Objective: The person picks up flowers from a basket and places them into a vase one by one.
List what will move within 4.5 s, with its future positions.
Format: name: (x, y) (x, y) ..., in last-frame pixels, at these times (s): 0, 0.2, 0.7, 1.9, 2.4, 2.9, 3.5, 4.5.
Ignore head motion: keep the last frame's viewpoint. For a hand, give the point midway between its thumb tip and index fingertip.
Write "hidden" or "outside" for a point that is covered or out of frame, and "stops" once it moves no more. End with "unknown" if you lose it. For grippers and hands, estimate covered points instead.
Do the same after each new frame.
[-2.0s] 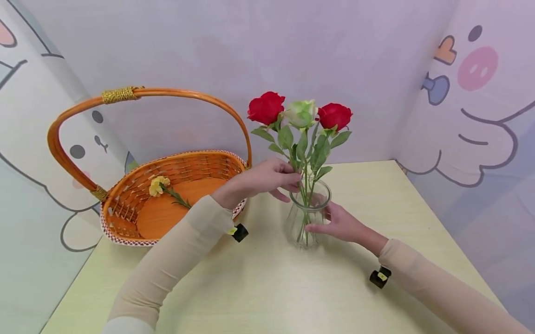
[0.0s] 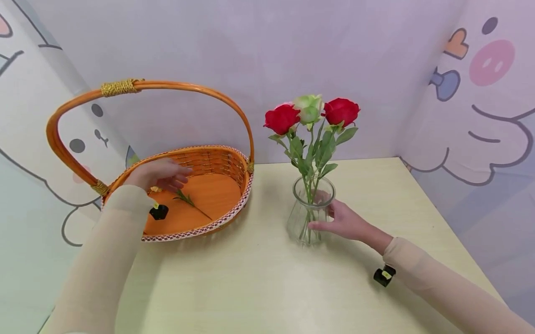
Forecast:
yellow carnation: (180, 195) (180, 195) (180, 195) (192, 191) (190, 191) (188, 189) (184, 181) (186, 169)
left hand: (188, 173) (183, 176) (175, 188) (187, 193) (186, 194) (185, 191) (182, 179) (184, 163)

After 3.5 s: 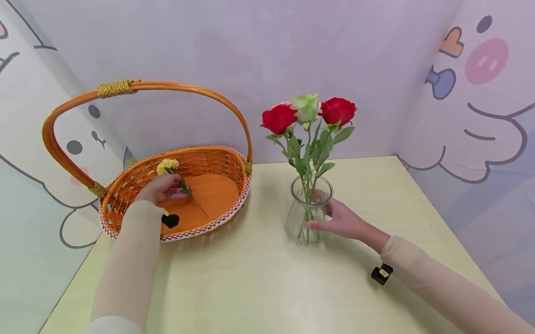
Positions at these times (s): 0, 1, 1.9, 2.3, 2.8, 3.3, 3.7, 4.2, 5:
yellow carnation: (181, 183) (182, 171) (183, 159) (183, 160) (201, 168) (226, 163) (245, 152) (263, 153) (281, 169)
left hand: (180, 180) (181, 163) (182, 154) (186, 153) (208, 161) (233, 155) (251, 144) (277, 147) (295, 173)

